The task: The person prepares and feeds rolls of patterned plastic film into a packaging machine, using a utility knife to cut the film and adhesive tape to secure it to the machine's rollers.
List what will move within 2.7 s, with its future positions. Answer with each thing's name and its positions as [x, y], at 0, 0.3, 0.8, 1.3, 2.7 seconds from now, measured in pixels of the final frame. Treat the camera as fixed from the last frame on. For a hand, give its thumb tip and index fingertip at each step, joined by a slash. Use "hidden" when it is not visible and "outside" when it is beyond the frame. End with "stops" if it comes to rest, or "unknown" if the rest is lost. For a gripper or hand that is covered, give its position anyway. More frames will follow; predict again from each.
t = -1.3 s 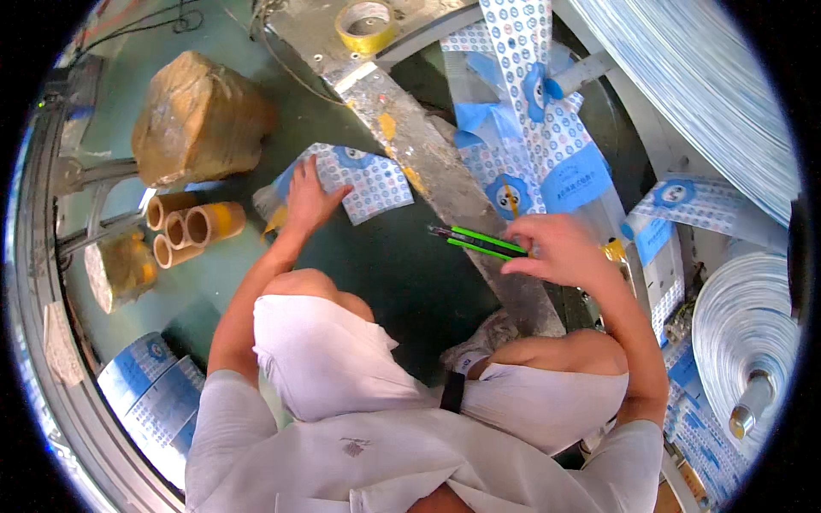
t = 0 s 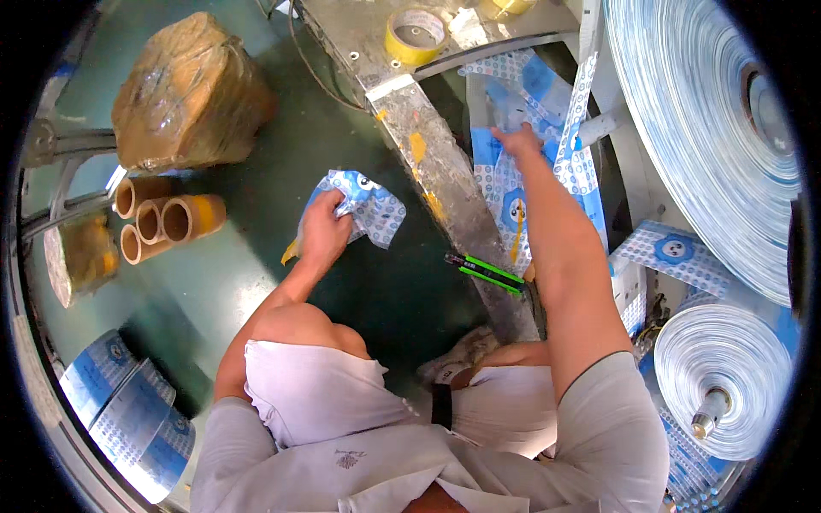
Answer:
small blue patterned film scrap: [354, 209] [355, 202] [355, 204] [383, 162] hidden
long blue patterned film scrap: [513, 147] [513, 131] [516, 123] [479, 108] hidden
left hand: [343, 211]/[344, 200] [341, 208]/[341, 197] [342, 210]/[337, 203] [363, 157]/[356, 146] unknown
right hand: [493, 132]/[525, 122] [511, 133]/[517, 129] [523, 124]/[528, 124] [473, 97]/[478, 96] outside/[474, 503]

